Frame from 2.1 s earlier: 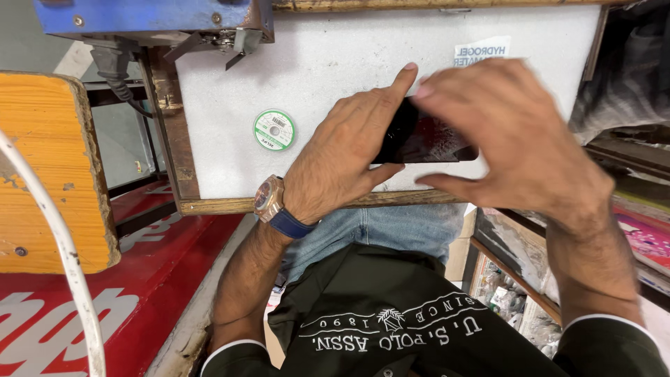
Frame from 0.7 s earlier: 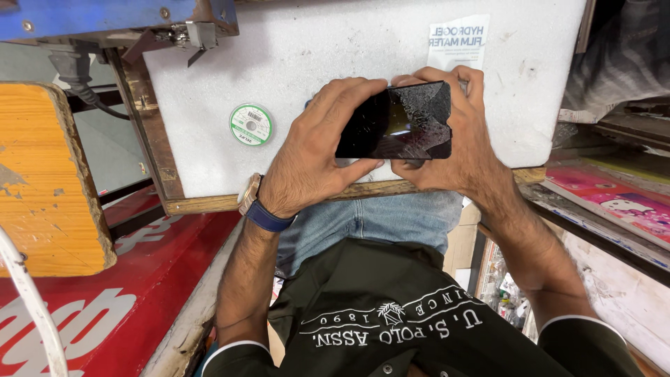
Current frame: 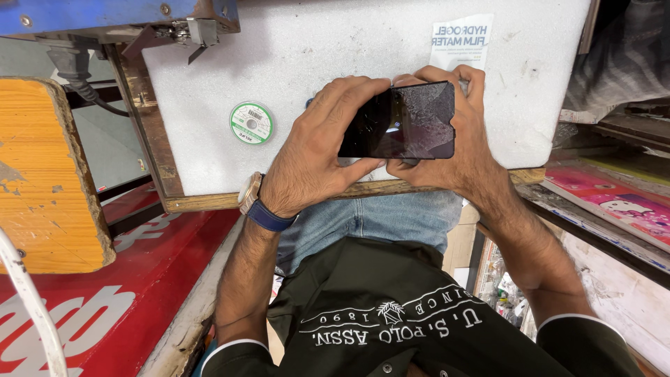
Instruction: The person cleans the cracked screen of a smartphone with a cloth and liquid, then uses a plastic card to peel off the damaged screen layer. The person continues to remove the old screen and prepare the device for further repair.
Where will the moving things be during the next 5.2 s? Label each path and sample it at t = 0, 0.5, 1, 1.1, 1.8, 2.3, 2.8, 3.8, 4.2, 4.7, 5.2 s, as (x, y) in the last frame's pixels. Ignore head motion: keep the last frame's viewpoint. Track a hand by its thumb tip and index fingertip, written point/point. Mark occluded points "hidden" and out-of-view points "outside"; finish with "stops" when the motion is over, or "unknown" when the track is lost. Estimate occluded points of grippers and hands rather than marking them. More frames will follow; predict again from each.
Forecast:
cracked phone screen with green backing: (398, 123) (398, 123) (395, 124) (394, 127) (351, 124) (387, 125) (398, 120) (361, 120) (327, 132) (331, 135) (346, 136)
blue smartphone body: hidden hidden hidden hidden (424, 112) (424, 106) (428, 102) (415, 107) (381, 117) (376, 109) (404, 87)
left hand: (388, 167)/(385, 85) (388, 169)/(386, 85) (389, 172)/(392, 81) (387, 172)/(394, 84) (367, 170)/(355, 79) (392, 165)/(394, 79) (397, 161)/(406, 73) (366, 160)/(350, 72) (355, 163)/(325, 81) (359, 162)/(328, 81) (376, 150)/(336, 79)
right hand: (391, 158)/(393, 96) (393, 156)/(392, 93) (395, 159)/(398, 110) (396, 161)/(407, 100) (409, 154)/(424, 92) (418, 146)/(433, 90) (418, 141)/(430, 96) (402, 171)/(420, 103) (388, 206)/(389, 92) (398, 169)/(399, 69) (426, 125)/(449, 109)

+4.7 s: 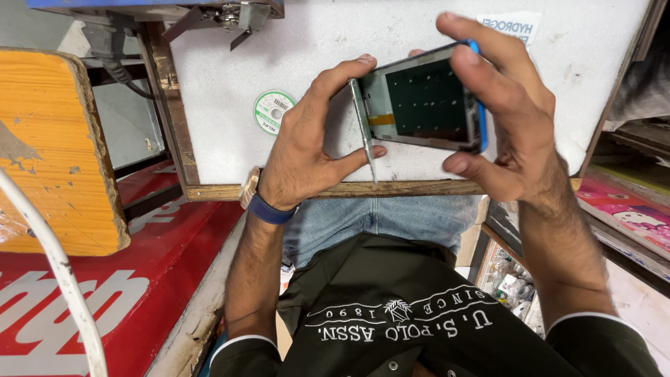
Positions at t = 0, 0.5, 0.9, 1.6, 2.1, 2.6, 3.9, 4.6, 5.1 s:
cracked phone screen with green backing: (362, 126) (378, 128) (400, 120) (385, 112) (377, 113) stops
blue smartphone body: (421, 101) (446, 79) (466, 53) (458, 45) (456, 51) (458, 54) stops
left hand: (388, 155)/(366, 68) (406, 144)/(375, 66) (417, 135)/(397, 57) (414, 132)/(388, 49) (411, 136)/(386, 48) (415, 134)/(392, 47) (412, 128)/(392, 44) stops
right hand: (437, 165)/(455, 58) (466, 120)/(493, 105) (491, 81)/(511, 60) (412, 109)/(409, 85) (392, 102)/(397, 89) (386, 94)/(400, 89) (383, 92)/(391, 87) (388, 87)/(398, 78) (389, 86)/(396, 80)

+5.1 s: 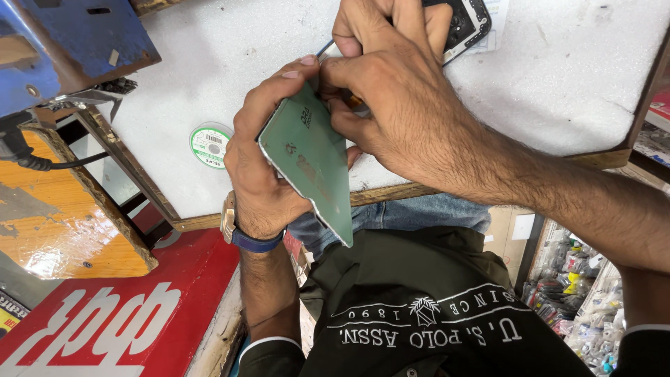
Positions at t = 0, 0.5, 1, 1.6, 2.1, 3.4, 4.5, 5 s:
cracked phone screen with green backing: (310, 157) (309, 162) (307, 165) (272, 179) (422, 50) (429, 27) (413, 25) (457, 27)
blue smartphone body: (406, 50) (400, 54) (403, 57) (388, 60) hidden hidden (418, 65) (432, 41)
left hand: (365, 154)/(294, 79) (362, 152)/(294, 83) (363, 154)/(294, 88) (357, 177)/(268, 92) (413, 118)/(317, 12) (423, 101)/outside (403, 95)/outside (424, 103)/outside
right hand: (328, 107)/(333, 98) (325, 114)/(339, 100) (323, 106)/(342, 97) (424, 83)/(389, 33) (433, 96)/(427, 44) (437, 97)/(423, 29) (514, 60)/outside (481, 87)/outside

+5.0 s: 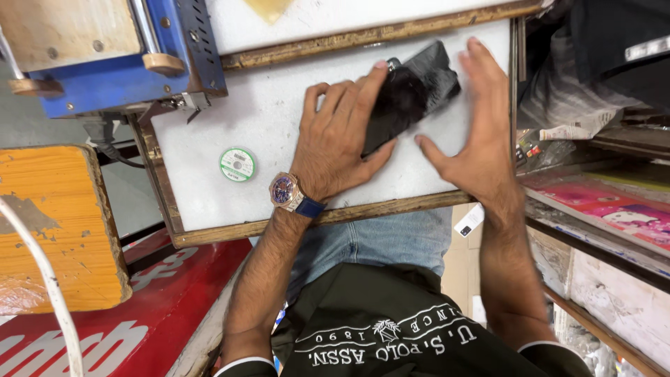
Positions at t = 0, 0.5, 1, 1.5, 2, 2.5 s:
cracked phone screen with green backing: (408, 96) (401, 102) (410, 94) (395, 107) (316, 160) (199, 184)
blue smartphone body: (396, 103) (367, 96) (372, 111) (354, 152) (299, 205) (177, 204)
left hand: (392, 141)/(376, 65) (380, 147)/(358, 57) (370, 157)/(354, 57) (383, 186)/(357, 124) (290, 212)/(310, 194) (195, 244)/(206, 213)
right hand: (423, 133)/(449, 64) (433, 125)/(405, 61) (448, 107)/(416, 49) (433, 129)/(373, 86) (404, 146)/(381, 79) (364, 224)/(352, 212)

